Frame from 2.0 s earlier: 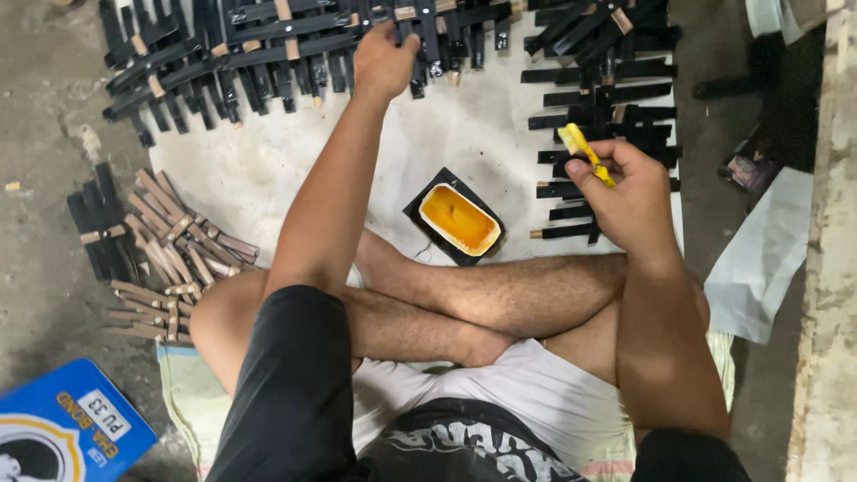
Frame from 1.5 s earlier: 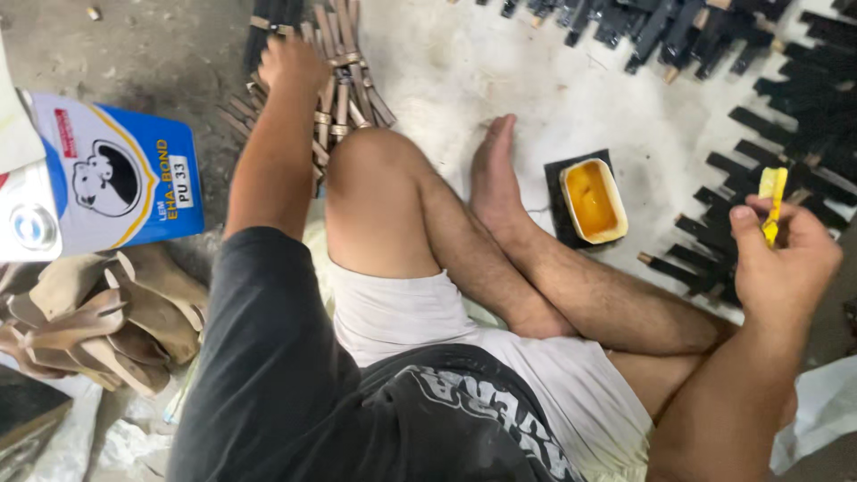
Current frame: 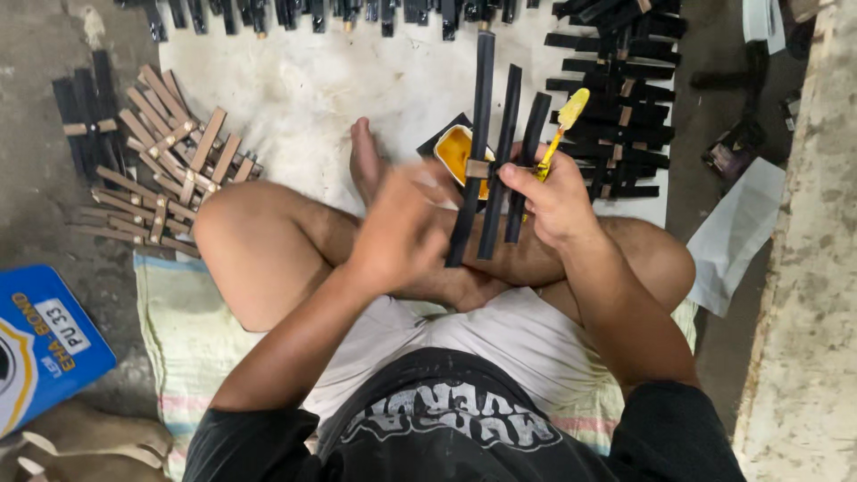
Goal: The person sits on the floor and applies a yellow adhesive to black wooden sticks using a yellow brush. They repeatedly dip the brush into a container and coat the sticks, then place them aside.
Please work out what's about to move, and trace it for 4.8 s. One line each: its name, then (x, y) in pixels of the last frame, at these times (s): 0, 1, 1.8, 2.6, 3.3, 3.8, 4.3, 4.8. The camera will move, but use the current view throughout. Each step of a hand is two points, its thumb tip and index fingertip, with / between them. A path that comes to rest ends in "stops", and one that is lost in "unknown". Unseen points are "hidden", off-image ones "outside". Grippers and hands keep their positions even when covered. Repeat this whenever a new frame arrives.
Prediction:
yellow toothbrush: (560, 131) (547, 194) (510, 121) (549, 177) (518, 124) (543, 153) (508, 129) (509, 120)
black three-strip piece with tan crossband: (498, 163) (408, 149) (442, 188) (418, 147) (435, 165) (459, 173) (435, 154) (436, 162)
left hand: (448, 218)/(442, 182) (401, 85)/(410, 84) (450, 132)/(460, 117) (439, 119)/(434, 107) (455, 137)/(454, 128) (483, 153)/(477, 138) (460, 158)/(443, 119) (460, 161)/(445, 123)
right hand: (502, 170)/(503, 162) (548, 191)/(543, 184) (526, 124)/(526, 111) (553, 182)/(553, 175) (531, 130)/(530, 119) (498, 164)/(507, 153) (531, 134)/(531, 123) (527, 131)/(527, 121)

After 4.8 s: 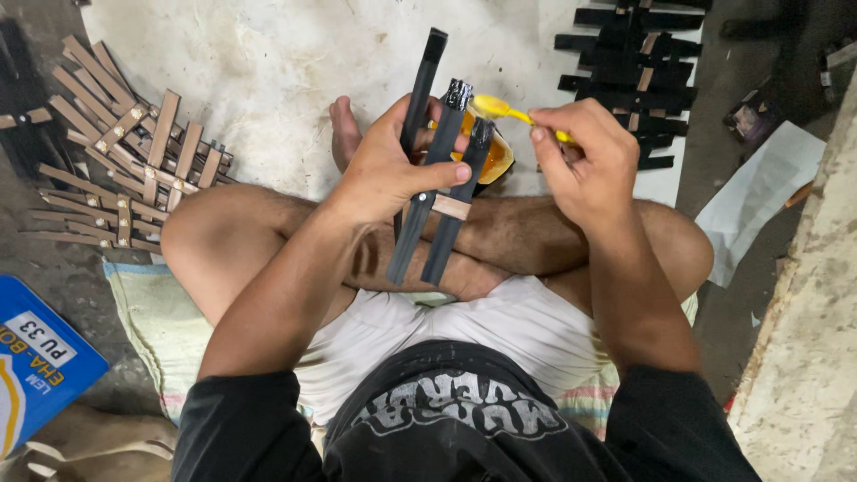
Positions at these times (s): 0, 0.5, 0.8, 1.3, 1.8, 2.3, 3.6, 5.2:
yellow toothbrush: (520, 116) (557, 129) (544, 117) (493, 162) (513, 161) (478, 179) (467, 171) (596, 83)
black three-strip piece with tan crossband: (434, 171) (470, 119) (424, 87) (401, 76) (407, 73) (392, 72) (408, 47) hidden
left hand: (463, 171)/(443, 122) (472, 148)/(481, 133) (447, 115)/(450, 110) (432, 105)/(431, 99) (432, 101)/(428, 92) (415, 95)/(407, 82) (427, 96)/(426, 68) unknown
right hand: (541, 130)/(540, 119) (504, 171)/(506, 161) (546, 133)/(559, 117) (516, 162)/(521, 157) (533, 160)/(530, 149) (500, 179)/(501, 170) (495, 170)/(489, 164) (563, 89)/(572, 66)

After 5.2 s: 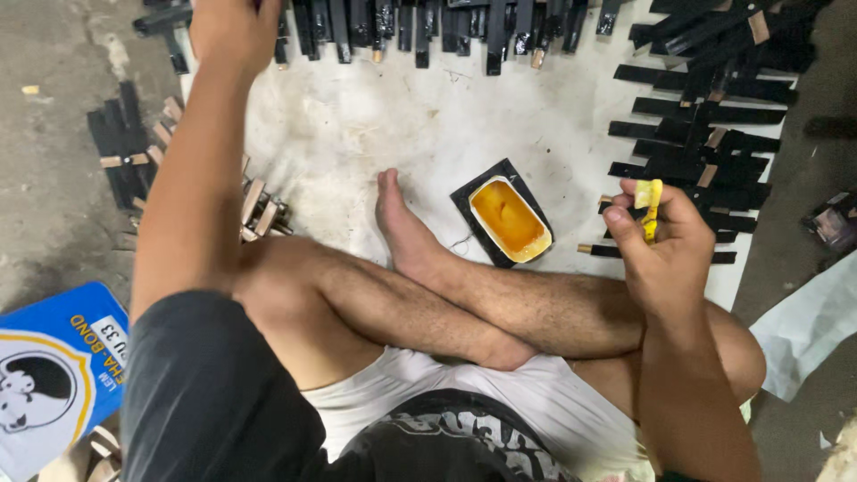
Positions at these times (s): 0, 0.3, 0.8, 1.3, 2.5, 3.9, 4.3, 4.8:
yellow toothbrush: (649, 210) (645, 214) (623, 215) (563, 361) (626, 189) (538, 264) (567, 249) (604, 225)
black three-strip piece with tan crossband: hidden (200, 190) (128, 219) (363, 270) (456, 244) (464, 302) stops
right hand: (612, 210)/(624, 187) (608, 219)/(619, 202) (599, 224)/(609, 217) (521, 323)/(535, 298) (620, 231)/(639, 222) (568, 274)/(571, 265) (586, 263)/(591, 247) (606, 243)/(614, 229)

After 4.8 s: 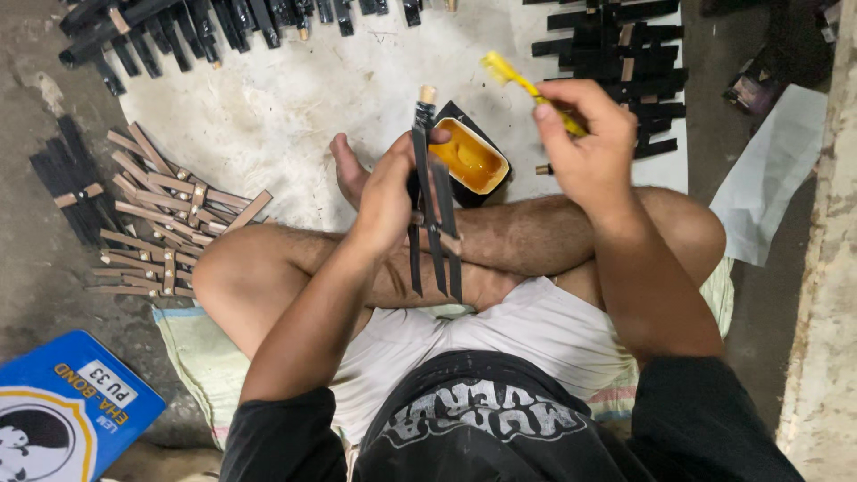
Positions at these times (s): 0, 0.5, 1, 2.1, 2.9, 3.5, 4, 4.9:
yellow toothbrush: (532, 91) (518, 131) (519, 130) (487, 148) (512, 144) (500, 145) (544, 166) (478, 165)
black three-strip piece with tan crossband: (433, 208) (440, 172) (435, 193) (426, 199) (433, 151) (374, 77) (367, 76) (399, 98)
left hand: (417, 145)/(447, 135) (453, 167)/(447, 157) (442, 162)/(443, 148) (452, 184)/(422, 141) (413, 126)/(420, 105) (406, 109)/(399, 94) (403, 108)/(391, 93) (427, 132)/(420, 111)
right hand: (539, 108)/(541, 92) (529, 137)/(531, 123) (529, 136)/(529, 124) (516, 148)/(513, 139) (482, 188)/(485, 175) (518, 145)/(512, 136) (563, 163)/(556, 155) (505, 162)/(496, 155)

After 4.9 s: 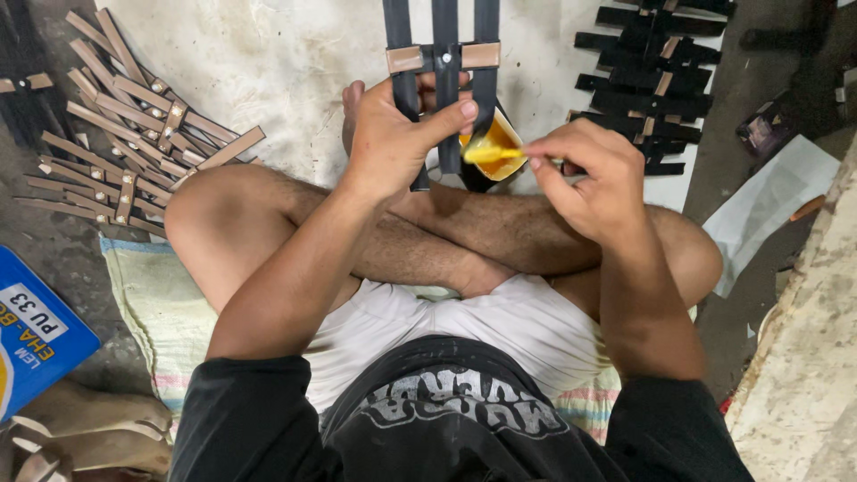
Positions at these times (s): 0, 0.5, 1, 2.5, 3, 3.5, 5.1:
yellow toothbrush: (512, 153) (508, 153) (538, 165) (661, 82) (603, 75) (600, 80) (570, 158)
black three-strip piece with tan crossband: (446, 60) (450, 56) (430, 31) outside hidden hidden hidden
left hand: (469, 105)/(463, 81) (464, 103)/(468, 75) (439, 71)/(456, 43) outside unknown
right hand: (540, 156)/(534, 147) (538, 159)/(537, 150) (545, 167)/(545, 157) (586, 99)/(589, 84) (559, 80)/(565, 65) (552, 89)/(559, 78) (518, 160)/(518, 163)

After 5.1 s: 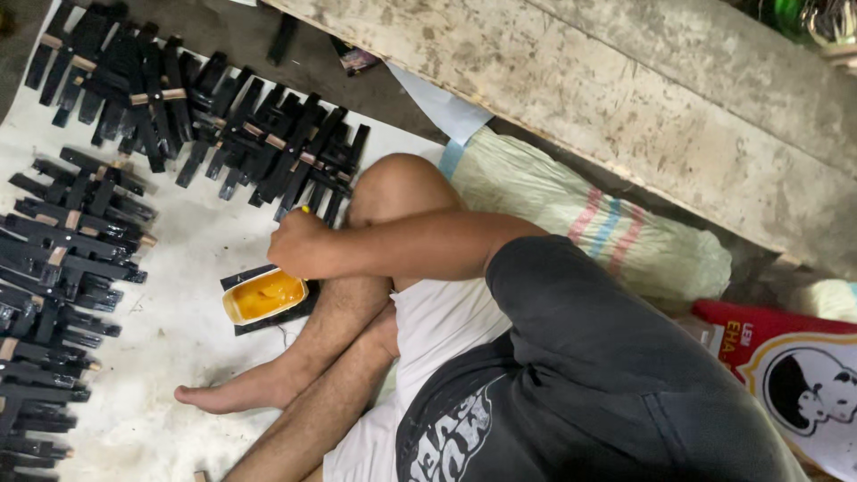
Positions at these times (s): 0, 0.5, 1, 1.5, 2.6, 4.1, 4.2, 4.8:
yellow toothbrush: (304, 212) (227, 247) (172, 297) (171, 274) (174, 289) (195, 288) (195, 297) (218, 261)
black three-strip piece with tan crossband: hidden (138, 441) (226, 361) (228, 349) (211, 357) (197, 370) (205, 366) (180, 311)
left hand: (46, 446)/(28, 445) (43, 462)/(24, 455) (172, 336)/(160, 325) (184, 334)/(182, 323) (186, 334)/(174, 318) (190, 345)/(160, 343) (197, 342)/(167, 340) (192, 322)/(198, 298)
right hand: (288, 257)/(294, 255) (251, 241)/(237, 237) (189, 278)/(172, 281) (195, 272)/(181, 266) (185, 277)/(170, 274) (202, 272)/(189, 273) (210, 275)/(197, 276) (233, 290)/(229, 278)

